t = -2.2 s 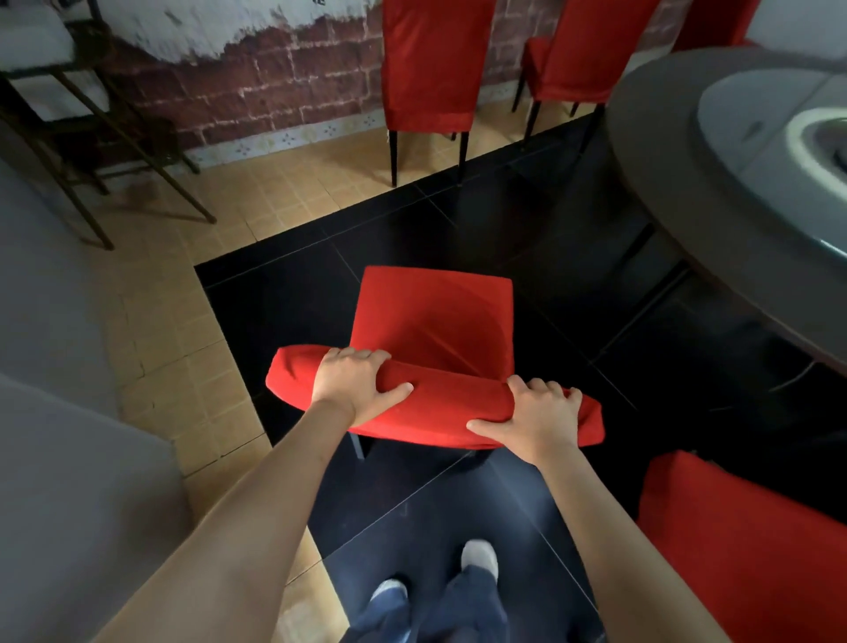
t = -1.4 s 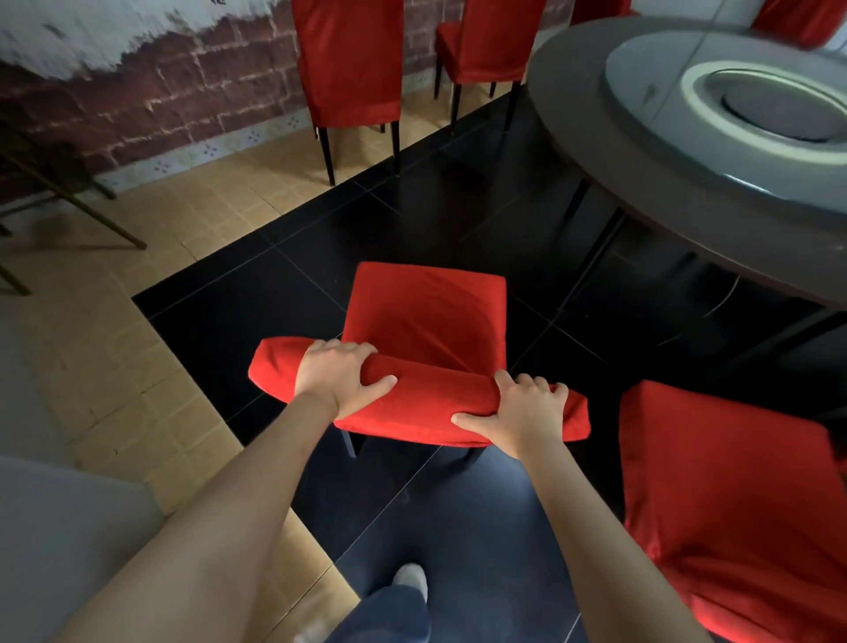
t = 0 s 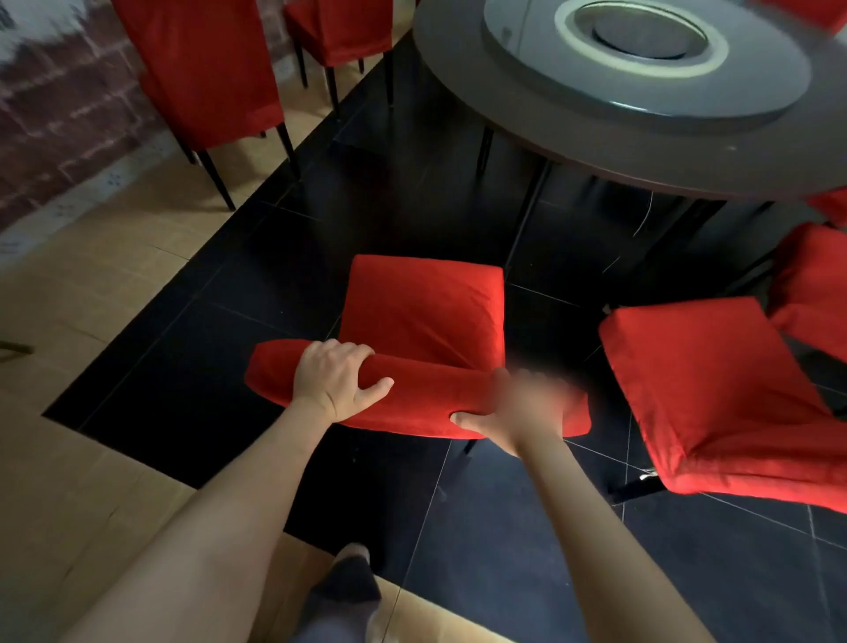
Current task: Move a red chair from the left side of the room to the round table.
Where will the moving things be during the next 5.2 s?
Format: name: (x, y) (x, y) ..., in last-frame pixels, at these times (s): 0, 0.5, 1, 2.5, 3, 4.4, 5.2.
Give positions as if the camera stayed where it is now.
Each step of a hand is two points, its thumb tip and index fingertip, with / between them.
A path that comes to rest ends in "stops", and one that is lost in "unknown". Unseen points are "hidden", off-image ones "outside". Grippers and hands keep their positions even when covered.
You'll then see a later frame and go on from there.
red covered dining chair: (421, 358) (416, 346) (399, 337) (367, 334) (366, 334) (434, 294) (430, 276)
left hand: (390, 374)/(366, 352) (371, 353)/(353, 332) (333, 327)/(325, 307) (268, 303)/(278, 281) (260, 298)/(278, 282) (371, 243)/(373, 232) (290, 154)/(281, 123)
right hand: (451, 412)/(495, 385) (427, 394)/(477, 374) (375, 374)/(436, 365) (274, 353)/(348, 367) (267, 352)/(342, 363) (388, 287)/(443, 293) (339, 219)/(392, 182)

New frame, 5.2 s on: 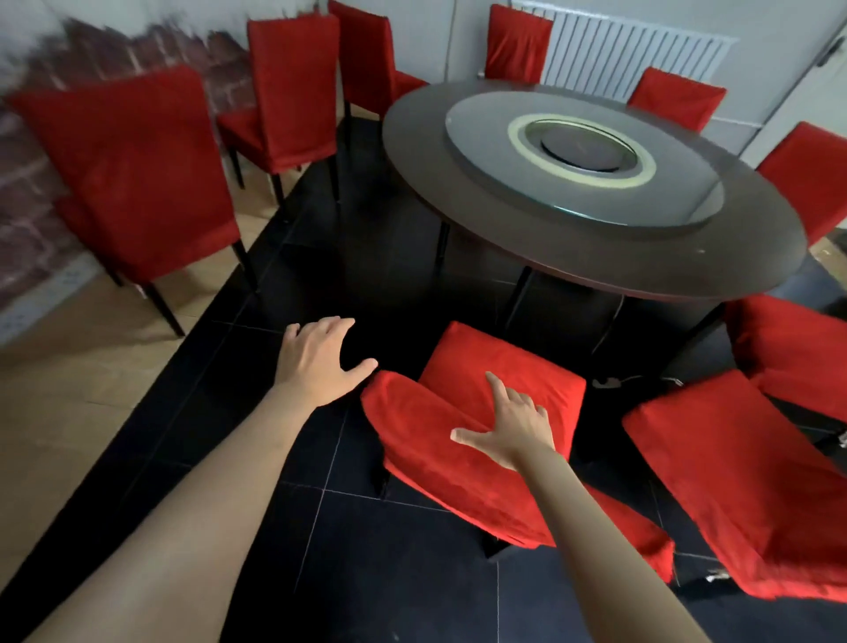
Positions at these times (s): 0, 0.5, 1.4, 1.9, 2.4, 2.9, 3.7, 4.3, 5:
red covered dining chair: (143, 186) (143, 186) (143, 186) (143, 186) (157, 173) (157, 178) (166, 190) (168, 199) (157, 214)
left hand: (373, 358)/(347, 316) (145, 253)/(102, 221) (117, 129)/(82, 108) (113, 87)/(79, 69) (94, 85)/(62, 74) (95, 84)/(71, 89) (86, 103)/(72, 104) (65, 111)/(61, 120) (19, 124)/(31, 141)
right hand: (449, 430)/(488, 368) (254, 306)/(282, 237) (192, 160)/(207, 114) (176, 117)/(181, 77) (145, 102)/(135, 60) (145, 105)/(146, 88) (126, 124)/(158, 115) (103, 140)/(146, 132) (55, 168)/(113, 159)

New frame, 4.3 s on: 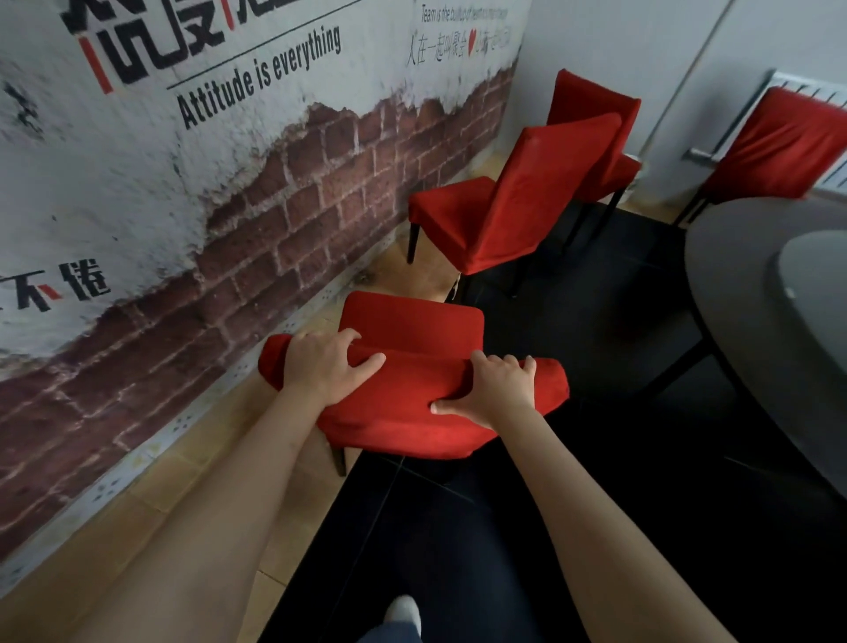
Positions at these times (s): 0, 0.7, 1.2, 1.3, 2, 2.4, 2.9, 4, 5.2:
red covered dining chair: (410, 379) (408, 411) (403, 432) (401, 434) (404, 444) (406, 454) (419, 459) (422, 475) (470, 505)
left hand: (380, 352)/(356, 336) (333, 404)/(321, 385) (271, 426)/(280, 399) (262, 432)/(272, 405) (245, 429)/(262, 408) (235, 394)/(264, 381) (280, 369)/(310, 359) (278, 363)/(309, 358) (369, 373)/(388, 363)
right hand: (426, 407)/(469, 371) (368, 483)/(439, 447) (290, 516)/(376, 497) (276, 524)/(364, 507) (250, 522)/(338, 518) (217, 486)/(305, 503) (259, 447)/(336, 479) (238, 436)/(283, 494) (321, 438)/(362, 502)

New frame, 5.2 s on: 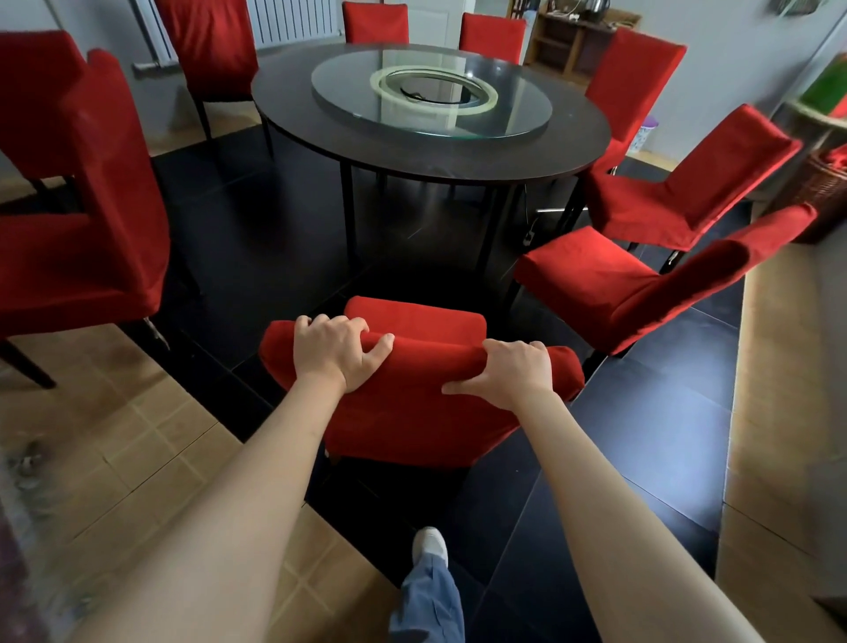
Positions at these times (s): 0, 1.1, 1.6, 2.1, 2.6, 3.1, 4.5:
red covered dining chair: (417, 384) (422, 339) (423, 324) (422, 327) (426, 328) (426, 328) hidden
left hand: (388, 333)/(361, 333) (424, 245)/(398, 257) (429, 224)/(405, 238) (429, 220)/(402, 226) (371, 185)/(346, 182) (224, 136)/(199, 137) (106, 72)/(81, 69)
right hand: (438, 386)/(488, 368) (467, 285)/(499, 271) (471, 260)/(499, 248) (470, 255)/(487, 216) (419, 210)/(432, 176) (286, 168)/(304, 140) (150, 95)/(156, 68)

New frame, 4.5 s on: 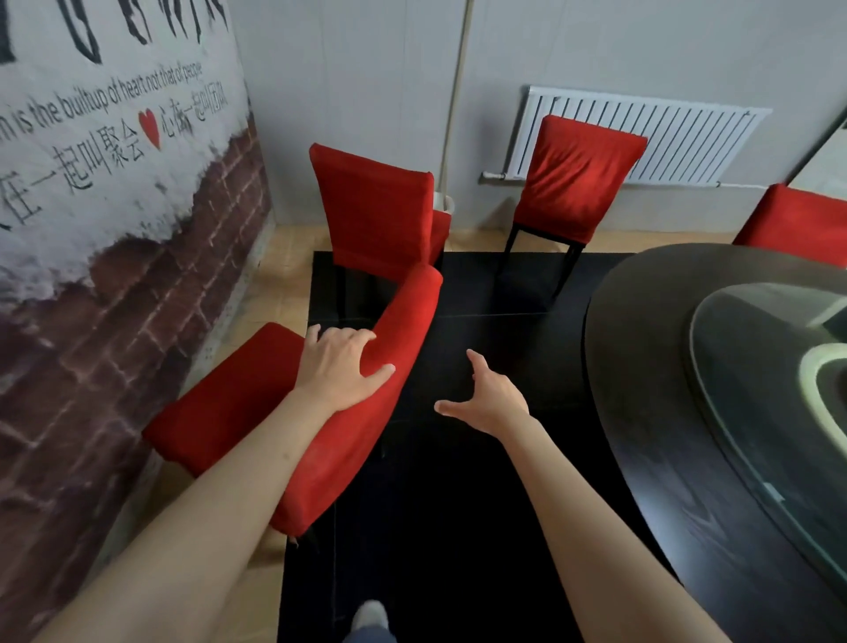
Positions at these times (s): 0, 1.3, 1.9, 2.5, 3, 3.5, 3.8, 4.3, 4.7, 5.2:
red covered dining chair: (318, 411) (328, 393) (326, 399) (351, 410) (358, 415) (371, 429) (374, 433) (378, 439) (382, 456) (381, 475)
left hand: (392, 362)/(371, 332) (361, 349)/(319, 358) (371, 362)/(329, 382) (378, 400)/(333, 412) (372, 410)/(329, 416) (352, 431)/(314, 424) (348, 437)/(315, 430) (342, 445)/(310, 434) (319, 465)/(297, 443) (298, 472)/(277, 469)
right hand: (434, 405)/(472, 345) (402, 341)/(371, 289) (404, 348)/(385, 305) (423, 394)/(423, 345) (421, 408)/(431, 363) (410, 441)/(438, 395) (408, 454)/(441, 413) (403, 465)/(442, 425) (383, 502)/(436, 469) (358, 539)/(421, 507)

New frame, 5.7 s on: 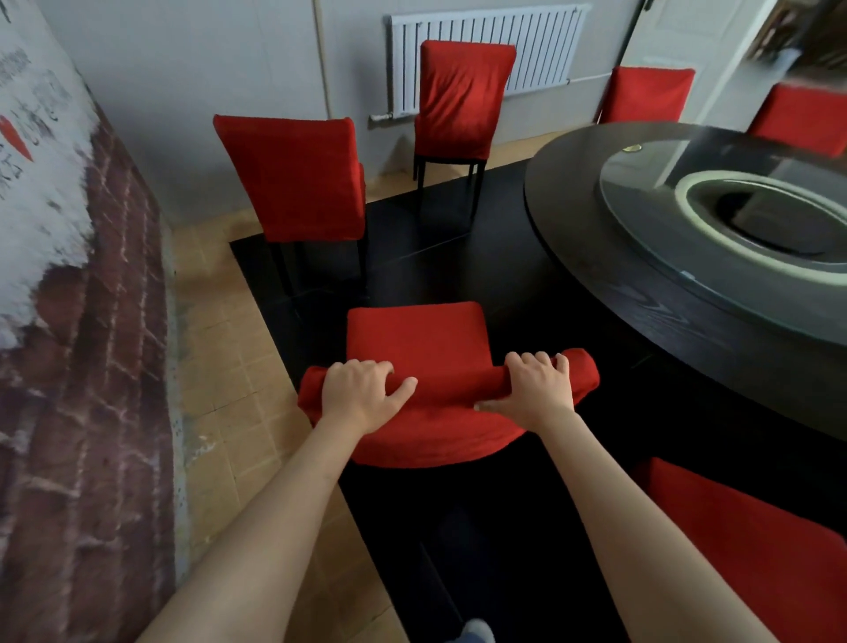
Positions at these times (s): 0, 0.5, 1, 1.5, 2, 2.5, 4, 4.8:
red covered dining chair: (431, 387) (431, 400) (419, 422) (404, 422) (401, 422) (386, 426) (407, 395) (415, 361)
left hand: (412, 373)/(385, 371) (413, 398)/(384, 394) (377, 379)/(357, 378) (371, 382)/(357, 376) (369, 384)/(353, 382) (369, 382)/(359, 377) (393, 350)/(373, 350) (408, 318)/(397, 312)
right hand: (470, 403)/(506, 370) (473, 425)/(509, 391) (429, 436)/(484, 418) (425, 442)/(483, 423) (420, 445)/(480, 444) (414, 454)/(472, 462) (427, 424)/(485, 437) (422, 384)/(475, 401)

